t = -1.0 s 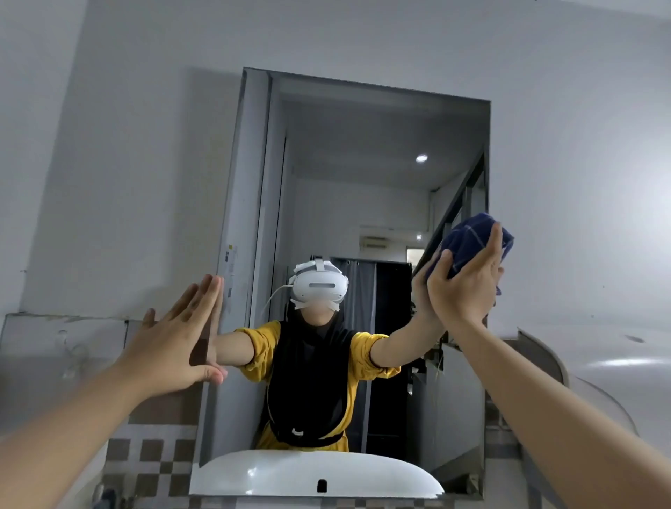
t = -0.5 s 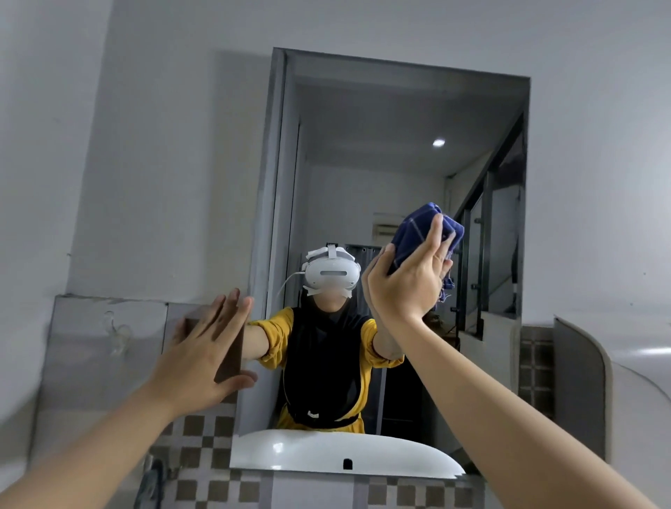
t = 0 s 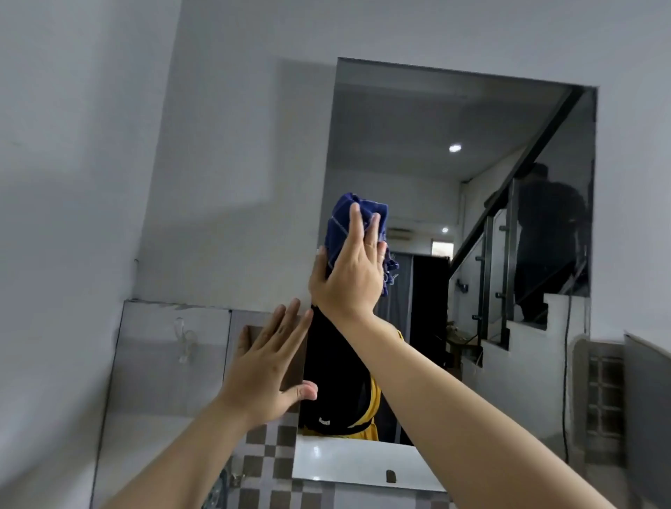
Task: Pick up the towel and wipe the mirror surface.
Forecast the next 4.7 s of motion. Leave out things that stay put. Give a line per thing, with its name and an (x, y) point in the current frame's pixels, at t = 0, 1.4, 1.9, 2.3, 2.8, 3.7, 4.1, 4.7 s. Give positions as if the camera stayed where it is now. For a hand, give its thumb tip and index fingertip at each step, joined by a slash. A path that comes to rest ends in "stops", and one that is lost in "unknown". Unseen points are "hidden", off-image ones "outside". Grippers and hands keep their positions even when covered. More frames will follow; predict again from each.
blue plaid towel: (356, 231) (569, 317) (426, 317) (331, 340) (448, 354) (523, 400) (403, 375) (364, 399)
left hand: (322, 391)/(308, 309) (326, 387)/(307, 324) (324, 416)/(307, 342) (318, 424)/(301, 347) (321, 426)/(301, 354) (317, 469)/(300, 389) (301, 470)/(298, 388) (303, 469)/(298, 387)
right hand: (322, 250)/(354, 207) (539, 322)/(595, 298) (387, 333)/(429, 300) (311, 373)/(310, 325) (434, 390)/(435, 344) (491, 401)/(546, 389) (367, 391)/(409, 365) (348, 438)/(347, 390)

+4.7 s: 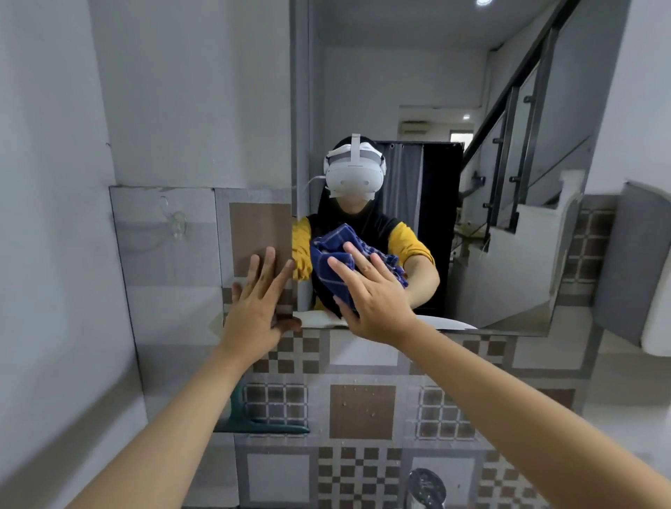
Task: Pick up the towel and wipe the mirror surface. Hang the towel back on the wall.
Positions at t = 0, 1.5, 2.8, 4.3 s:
blue plaid towel: (351, 262) (364, 300) (207, 312) (174, 249)
left hand: (302, 321)/(289, 256) (290, 311)/(283, 256) (193, 315)/(196, 290) (101, 230)/(149, 200)
right hand: (339, 295)/(334, 255) (332, 313)/(376, 293) (216, 287)/(214, 259) (186, 207)/(173, 185)

